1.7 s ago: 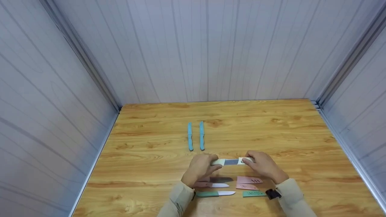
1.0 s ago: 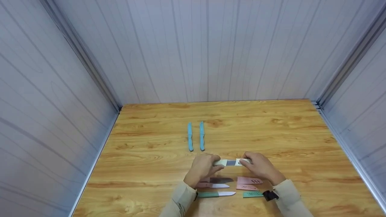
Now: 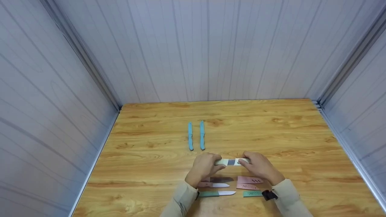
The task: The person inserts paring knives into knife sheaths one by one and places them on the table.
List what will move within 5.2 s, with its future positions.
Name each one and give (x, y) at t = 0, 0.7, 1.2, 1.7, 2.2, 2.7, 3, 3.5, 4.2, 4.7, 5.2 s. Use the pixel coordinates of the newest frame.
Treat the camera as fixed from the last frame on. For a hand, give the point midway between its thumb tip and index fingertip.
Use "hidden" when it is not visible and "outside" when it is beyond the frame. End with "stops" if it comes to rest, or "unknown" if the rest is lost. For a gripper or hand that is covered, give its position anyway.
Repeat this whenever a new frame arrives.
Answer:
cream paring knife: (225, 162) (226, 163) (227, 163) (227, 163) (227, 161) (225, 160) (219, 155) (211, 143) (212, 139) (217, 141) (216, 138)
cream knife sheath: (244, 162) (241, 163) (241, 163) (240, 163) (240, 161) (239, 160) (236, 154) (222, 134) (216, 130) (217, 129) (214, 127)
left hand: (221, 163) (222, 163) (223, 164) (223, 164) (224, 163) (220, 161) (214, 156) (207, 147) (210, 140) (215, 147) (215, 146)
right hand: (238, 161) (235, 162) (234, 162) (234, 162) (235, 161) (238, 158) (246, 155) (249, 157) (253, 161) (253, 163) (252, 164)

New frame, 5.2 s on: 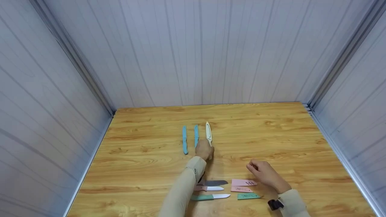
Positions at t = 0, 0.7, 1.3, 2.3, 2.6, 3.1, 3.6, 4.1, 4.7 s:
pink knife with dark blade: (205, 183) (205, 183) (205, 183) (205, 181) (205, 181) (202, 176) (202, 172) (200, 166) (207, 168)
wide pink slotted sheath: (244, 183) (244, 183) (244, 183) (243, 182) (243, 182) (243, 182) (243, 182) (243, 176) (242, 167)
left hand: (209, 149) (204, 161) (192, 182) (196, 180) (196, 179) (194, 175) (195, 171) (193, 167) (201, 168)
right hand: (245, 167) (246, 172) (243, 177) (243, 179) (243, 180) (243, 180) (243, 181) (241, 176) (240, 167)

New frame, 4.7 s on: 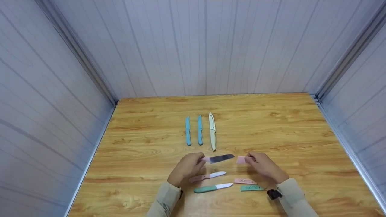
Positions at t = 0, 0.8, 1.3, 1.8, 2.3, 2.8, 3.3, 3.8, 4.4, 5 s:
pink knife with dark blade: (210, 160) (211, 160) (211, 161) (211, 161) (213, 161) (214, 161) (215, 161) (217, 162) (220, 162) (222, 162)
left hand: (204, 160) (206, 160) (205, 161) (205, 162) (206, 161) (209, 162) (211, 161) (212, 162) (215, 161) (216, 161)
right hand: (244, 159) (243, 158) (244, 157) (242, 157) (241, 158) (239, 159) (237, 159) stops

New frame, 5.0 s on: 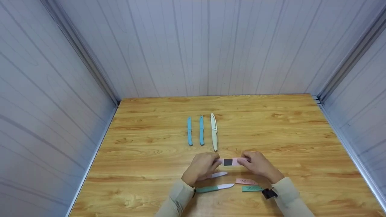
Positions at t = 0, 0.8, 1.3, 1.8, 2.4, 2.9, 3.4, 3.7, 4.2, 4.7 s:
wide pink slotted sheath: (242, 161) (242, 160) (241, 160) (240, 160) (239, 160) (238, 160) (238, 160) (237, 160) stops

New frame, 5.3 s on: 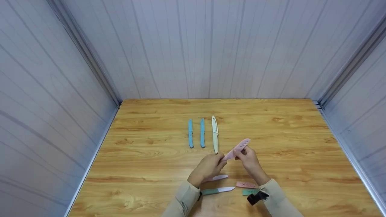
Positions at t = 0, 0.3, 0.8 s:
pink knife with dark blade: (229, 155) (230, 151) (231, 146)
wide pink slotted sheath: (241, 146) (241, 142) (238, 132)
left hand: (223, 162) (220, 162) (205, 167)
right hand: (232, 149) (233, 143) (234, 134)

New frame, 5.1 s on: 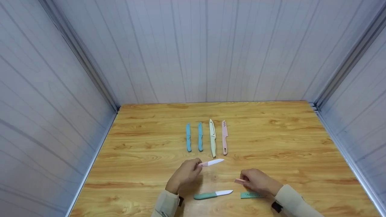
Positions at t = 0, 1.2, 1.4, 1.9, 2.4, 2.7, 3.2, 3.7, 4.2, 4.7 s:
small pink knife with white blade: (206, 164) (213, 160) (214, 160) (214, 160) (214, 159) (214, 160) (215, 161) (216, 161) (217, 161) (219, 162)
narrow pink lettered sheath: (243, 182) (240, 155) (239, 155) (240, 156) (240, 156) (240, 157) (239, 157) stops
left hand: (200, 165) (208, 162) (208, 161) (209, 161) (208, 161) (208, 162) (210, 162) (212, 162) stops
right hand: (239, 181) (237, 153) (236, 153) (235, 154) (235, 154) (234, 155) (234, 156) stops

